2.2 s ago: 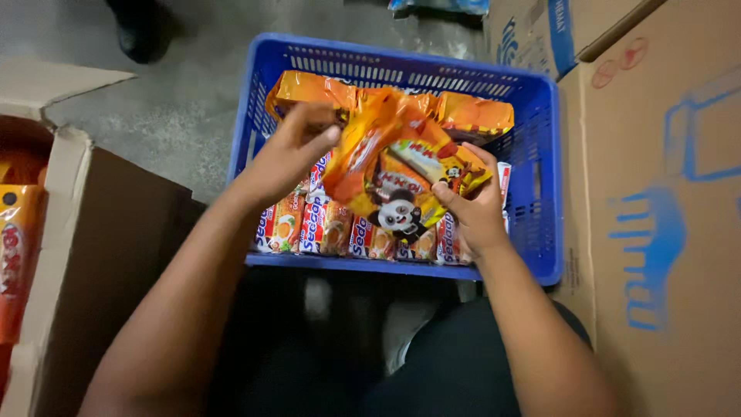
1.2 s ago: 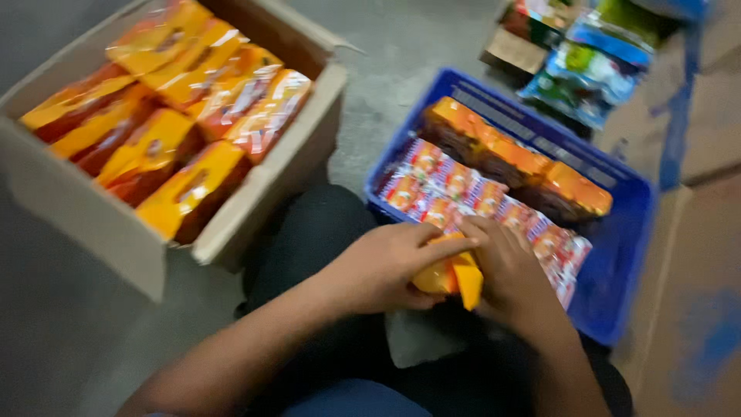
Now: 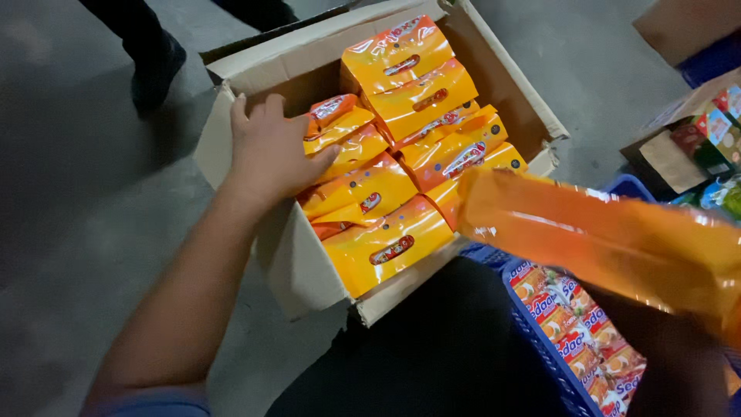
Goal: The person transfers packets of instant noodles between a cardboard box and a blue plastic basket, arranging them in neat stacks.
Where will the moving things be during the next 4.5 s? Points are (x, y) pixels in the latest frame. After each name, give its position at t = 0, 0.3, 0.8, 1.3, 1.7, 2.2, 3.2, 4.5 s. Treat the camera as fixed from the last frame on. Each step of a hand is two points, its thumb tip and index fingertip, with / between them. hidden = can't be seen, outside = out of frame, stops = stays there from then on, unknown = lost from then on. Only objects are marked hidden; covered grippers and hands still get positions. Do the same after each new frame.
orange panda snack bag: (602, 246) (464, 88) (296, 39) (299, 43) (290, 68) (271, 63) (314, 72) (305, 77)
left hand: (341, 150)/(306, 133) (345, 155)/(307, 138) (332, 188)/(314, 181) (297, 158)/(273, 149) (303, 172)/(291, 161) (276, 124)/(234, 26) (274, 123)/(281, 67) (355, 138)/(351, 102)
right hand: (494, 216)/(497, 227) (395, 77)/(368, 65) (326, 79)/(345, 4) (339, 72)/outside (343, 92)/(305, 32) (325, 91)/(273, 33) (364, 135)/(351, 137) (341, 234)/(334, 161)

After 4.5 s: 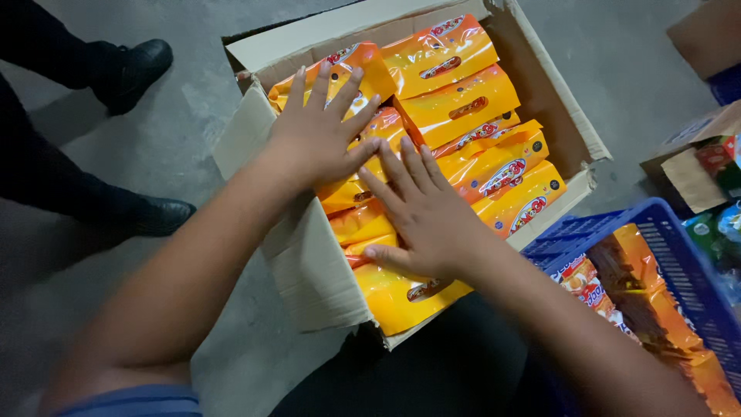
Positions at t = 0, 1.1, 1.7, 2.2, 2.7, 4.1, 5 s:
orange panda snack bag: hidden (716, 392) (716, 392) (716, 392) outside outside outside
left hand: (383, 148)/(379, 107) outside (648, 416)/(644, 411) (640, 355)/(703, 351) outside outside/(709, 414) (520, 210)/(537, 156)
right hand: (363, 252)/(360, 173) outside outside outside outside outside outside

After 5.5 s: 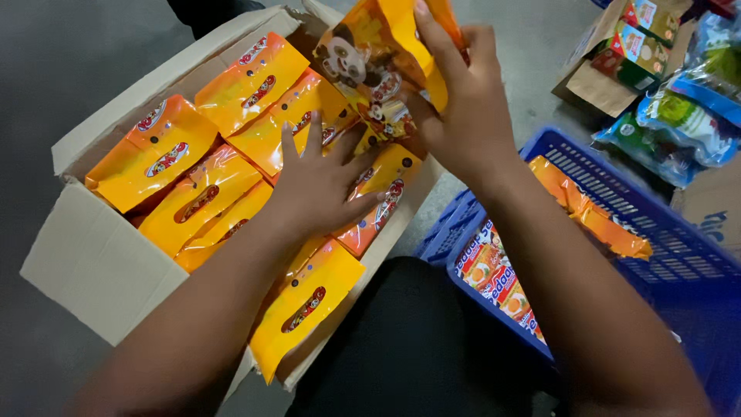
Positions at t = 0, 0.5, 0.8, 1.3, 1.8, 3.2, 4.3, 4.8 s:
orange panda snack bag: (388, 64) (375, 81) (368, 98) (364, 95) (390, 103) stops
orange panda snack bag: (614, 234) (614, 234) (614, 234) (614, 234) (614, 234) (623, 241) outside outside
left hand: (387, 195)/(385, 151) (386, 201)/(385, 146) (385, 203)/(384, 148) (382, 205)/(356, 137) (380, 204)/(351, 147) (564, 245)/(589, 224) outside outside/(586, 346)
right hand: (411, 96)/(424, 17) (386, 136)/(376, 74) (379, 146)/(370, 106) (374, 139)/(358, 108) (422, 194)/(411, 166) (592, 397)/(576, 368) (715, 393)/outside (649, 396)/(655, 359)

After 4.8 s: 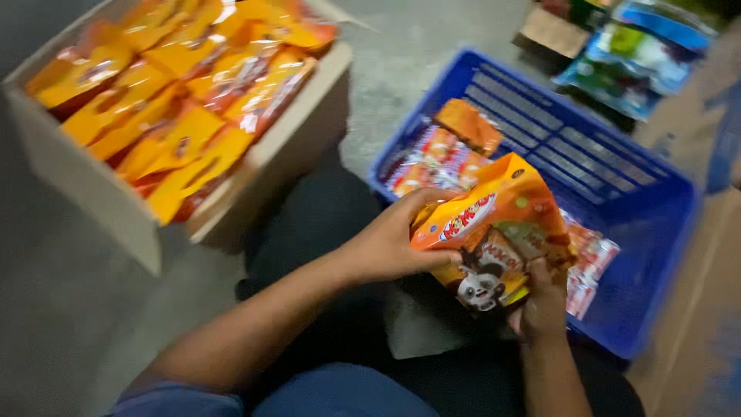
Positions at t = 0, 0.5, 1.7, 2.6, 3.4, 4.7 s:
orange panda snack bag: (81, 70) (81, 70) (100, 65) (116, 71) (112, 68) (89, 67)
orange panda snack bag: (496, 237) (471, 227) (481, 169) stops
left hand: (457, 271)/(454, 199) (387, 271)/(395, 201) (119, 104)/(87, 67) (139, 91)/(130, 85) (137, 104)/(138, 91) (117, 108)/(138, 97)
right hand: (530, 251)/(544, 226) (464, 259)/(516, 173) (130, 127)/(117, 102) (149, 143)/(141, 129) (146, 146)/(132, 125) (144, 163)/(137, 128)

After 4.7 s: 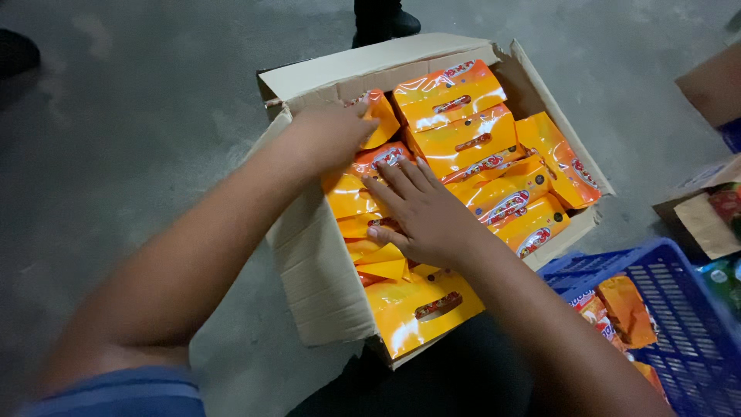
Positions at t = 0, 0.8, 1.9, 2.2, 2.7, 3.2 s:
orange panda snack bag: (365, 122) (414, 173) hidden hidden hidden hidden
orange panda snack bag: (648, 380) (648, 380) outside outside outside outside
left hand: (352, 155)/(369, 150) (541, 412)/(558, 401) outside/(618, 409) outside outside outside/(584, 387)
right hand: (365, 238)/(363, 188) (574, 405)/(569, 394) outside outside outside outside

